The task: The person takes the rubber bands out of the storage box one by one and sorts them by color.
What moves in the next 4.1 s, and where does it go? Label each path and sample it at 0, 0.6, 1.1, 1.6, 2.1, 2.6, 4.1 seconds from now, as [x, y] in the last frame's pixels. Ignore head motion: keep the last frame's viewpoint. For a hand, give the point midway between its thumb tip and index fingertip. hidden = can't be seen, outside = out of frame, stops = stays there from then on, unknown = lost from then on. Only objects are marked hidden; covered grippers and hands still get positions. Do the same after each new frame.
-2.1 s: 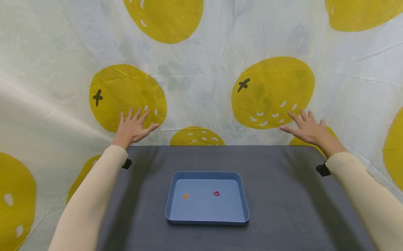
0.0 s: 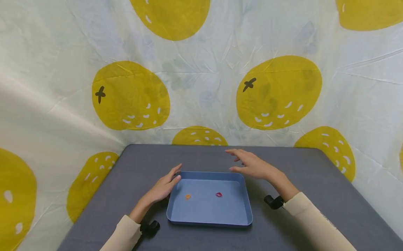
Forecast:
orange rubber band: hidden hidden hidden hidden hidden [187, 196] [193, 189]
right hand: [231, 161] [213, 169] [198, 180] [192, 191] [192, 194] [191, 195] [197, 188]

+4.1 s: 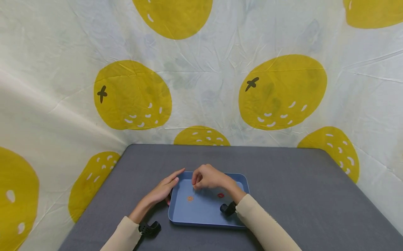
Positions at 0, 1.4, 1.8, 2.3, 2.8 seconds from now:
orange rubber band: [195, 189] [236, 174] [251, 174] [264, 175] [266, 178]
right hand: [198, 188] [241, 174] [255, 174] [269, 174] [272, 177]

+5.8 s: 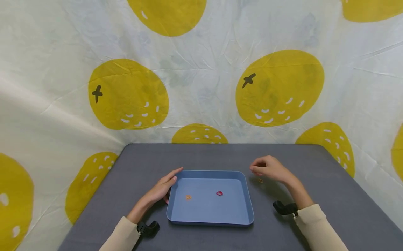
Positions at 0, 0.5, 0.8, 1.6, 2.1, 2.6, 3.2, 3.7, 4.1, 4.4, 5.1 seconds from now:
right hand: [255, 170] [240, 169] [230, 168] [205, 178] [194, 190] [191, 194] [191, 196] [192, 196] [192, 196] [191, 196] [192, 193]

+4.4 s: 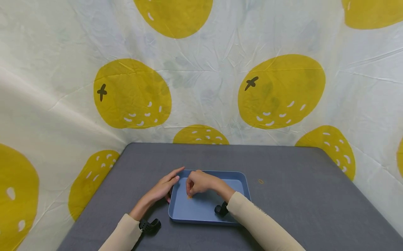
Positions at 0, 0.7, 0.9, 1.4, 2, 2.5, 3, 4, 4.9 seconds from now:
orange rubber band: [190, 196] [190, 193] [191, 193] [194, 190] [203, 181] [214, 176] [224, 172] [250, 174] [262, 177]
right hand: [192, 196] [193, 193] [194, 192] [197, 190] [206, 181] [217, 176] [228, 172] [255, 174] [267, 177]

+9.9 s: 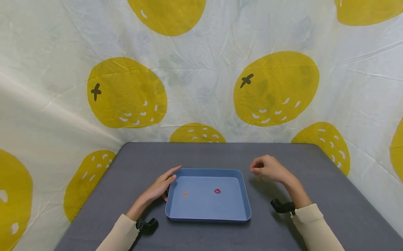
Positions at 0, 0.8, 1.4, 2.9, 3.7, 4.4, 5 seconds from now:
right hand: [255, 172] [240, 170] [232, 169] [205, 181] [189, 191] [189, 190] [192, 186]

